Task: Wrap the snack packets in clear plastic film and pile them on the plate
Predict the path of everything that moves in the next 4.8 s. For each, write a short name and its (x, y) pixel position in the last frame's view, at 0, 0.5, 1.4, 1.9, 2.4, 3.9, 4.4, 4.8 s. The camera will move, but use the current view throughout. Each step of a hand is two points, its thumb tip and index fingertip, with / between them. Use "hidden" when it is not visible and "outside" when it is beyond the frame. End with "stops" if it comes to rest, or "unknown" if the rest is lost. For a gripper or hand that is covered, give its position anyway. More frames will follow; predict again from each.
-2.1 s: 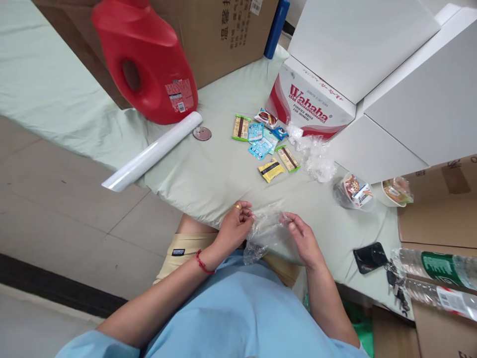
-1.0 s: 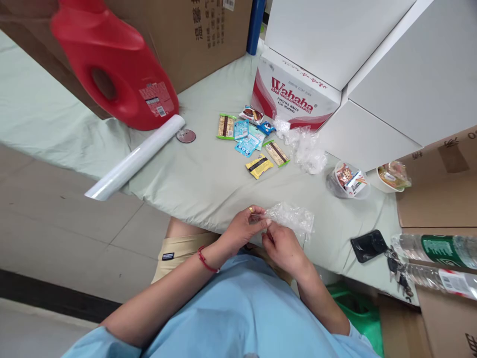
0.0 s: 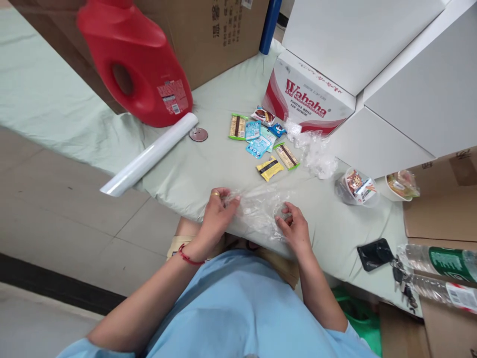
clear plastic film sheet: (259, 213) (265, 217) (268, 215) (279, 211) (283, 220) (273, 224) stops
green-edged cracker packet: (286, 156) (286, 156) (286, 156) (286, 156) (286, 156) (266, 209) (255, 207) (255, 207)
left hand: (239, 197)/(229, 191) (240, 202)/(242, 195) (229, 196)/(219, 191) (256, 212)/(255, 207) (268, 215)/(274, 200) (253, 203)/(257, 185) stops
right hand: (278, 217)/(282, 203) (290, 215)/(288, 209) (306, 214)/(303, 210) (309, 216)/(309, 213) (303, 221)/(300, 211) (274, 220)/(270, 206) (277, 179)/(271, 176) (260, 151)/(247, 145)

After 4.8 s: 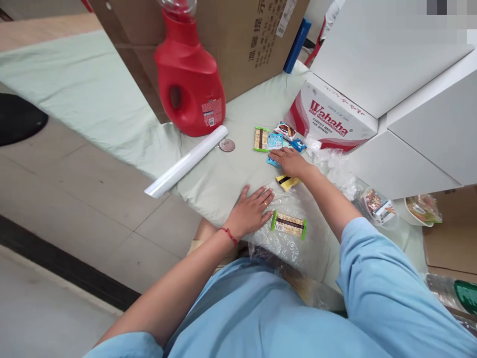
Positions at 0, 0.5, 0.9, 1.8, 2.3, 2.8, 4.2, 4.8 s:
clear plastic film sheet: (291, 239) (291, 239) (291, 239) (291, 239) (295, 224) (299, 222) (290, 226) (290, 229)
small blue snack packet: (274, 159) (303, 188) (288, 224) (285, 226) (291, 228) (291, 228) (285, 224) (284, 225)
left hand: (273, 212)/(276, 197) (273, 211)/(276, 197) (272, 211)/(276, 197) (272, 211)/(277, 196) (242, 228)/(265, 223) (259, 213)/(259, 216) (269, 215)/(276, 214) (267, 212)/(265, 212)
right hand: (281, 164)/(269, 157) (309, 188)/(304, 187) (286, 237)/(285, 221) (286, 236)/(285, 216) (310, 283)/(309, 266) (329, 252)/(322, 255) (293, 240)/(276, 231) (290, 246)/(278, 229)

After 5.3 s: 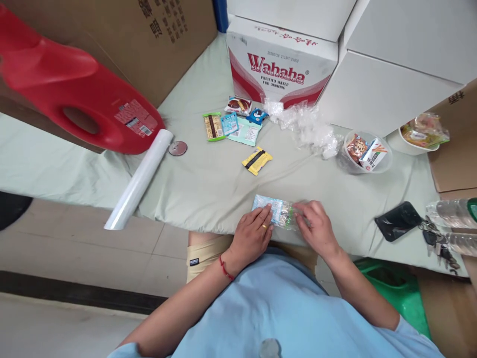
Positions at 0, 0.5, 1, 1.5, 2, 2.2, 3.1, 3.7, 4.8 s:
clear plastic film sheet: (277, 212) (272, 210) (257, 206) (270, 206) (265, 222) (273, 221) (329, 167) (357, 142) (372, 136)
green-edged cracker packet: (285, 214) (279, 211) (272, 207) (265, 204) (265, 222) (273, 222) (329, 168) (357, 141) (372, 136)
small blue snack packet: (268, 208) (267, 208) (257, 206) (271, 207) (261, 211) (270, 211) hidden hidden hidden
left hand: (271, 226)/(276, 213) (267, 226)/(275, 212) (250, 237)/(261, 232) (236, 236)/(245, 237) (261, 218)/(259, 212) (269, 217)/(266, 212) (255, 209)/(260, 205) stops
right hand: (293, 216)/(289, 208) (283, 205)/(290, 209) (250, 210)/(259, 203) (269, 211)/(265, 200) (281, 216)/(277, 204) (287, 217)/(283, 202) unknown

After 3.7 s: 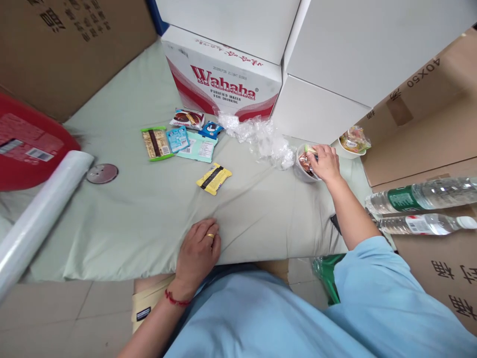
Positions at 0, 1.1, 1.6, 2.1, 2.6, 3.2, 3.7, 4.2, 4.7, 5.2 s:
clear plastic film sheet: (309, 152) (320, 148) stops
green-edged cracker packet: (309, 152) (320, 148) stops
clear plastic film sheet: (268, 142) (269, 144) (257, 186) (264, 241) (239, 257) (235, 246) (228, 219) (226, 226) (225, 225) (236, 223)
left hand: (216, 233)/(223, 228) (215, 234)/(223, 229) (219, 237)/(223, 235) (193, 246)/(214, 226) (203, 277)/(196, 278) (213, 261)/(211, 258) (233, 242)/(210, 221) (211, 229)/(206, 216) (167, 219)/(168, 216) (205, 223)/(205, 210)
right hand: (309, 154)/(310, 149) (279, 155)/(279, 146) (263, 199)/(266, 199) (250, 228)/(253, 227) (255, 236)/(258, 232) (253, 230)/(256, 227) (232, 202)/(240, 202) (242, 214)/(250, 205) (259, 210)/(266, 212) (270, 211)/(269, 214)

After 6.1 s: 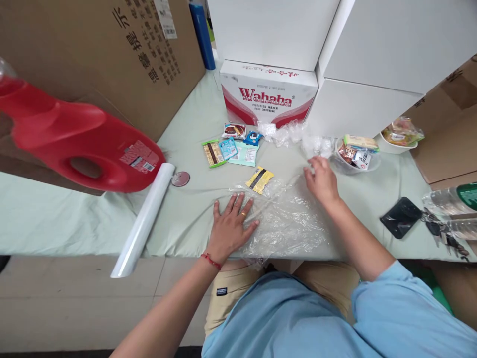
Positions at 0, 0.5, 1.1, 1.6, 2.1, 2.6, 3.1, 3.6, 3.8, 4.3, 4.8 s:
clear plastic film sheet: (283, 217) (275, 219) (278, 222) (284, 227) stops
mint green snack packet: (244, 154) (244, 154) (244, 154) (244, 154) (255, 156) (281, 220) (280, 226) stops
small blue snack packet: (228, 148) (228, 148) (228, 148) (228, 148) (228, 148) (228, 148) (228, 148) (234, 150) (263, 164) (274, 219) (270, 218)
left hand: (255, 220)/(254, 200) (240, 222)/(241, 201) (260, 222)/(260, 201) (258, 223)/(256, 202) stops
right hand: (302, 169)/(303, 161) (294, 208)/(292, 194) (300, 213)/(296, 195) (293, 170)/(292, 168) (258, 151)/(272, 150) (287, 213)/(294, 213) (247, 163)/(246, 163) (235, 149)/(239, 145) (266, 160)/(270, 163) (279, 211)/(278, 206) (269, 232)/(261, 214)

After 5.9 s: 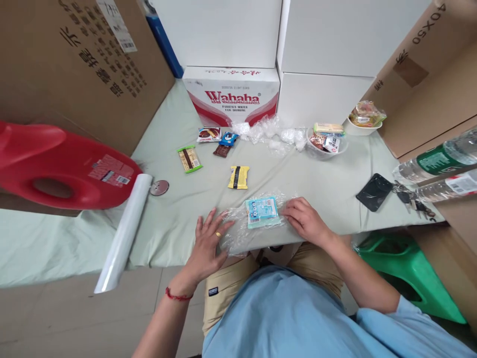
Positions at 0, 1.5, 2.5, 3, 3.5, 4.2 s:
clear plastic film sheet: (257, 221) (265, 202) (266, 213) (260, 215) (276, 212) (260, 212)
left hand: (225, 246)/(235, 223) (260, 218)/(260, 205) (251, 221)/(250, 212) (219, 211)/(218, 212) (267, 215)/(269, 211) (271, 230)/(273, 216)
right hand: (286, 215)/(278, 215) (270, 177)/(270, 178) (262, 220)/(252, 218) (259, 224)/(248, 224) (264, 233)/(255, 229) (264, 203)/(268, 208)

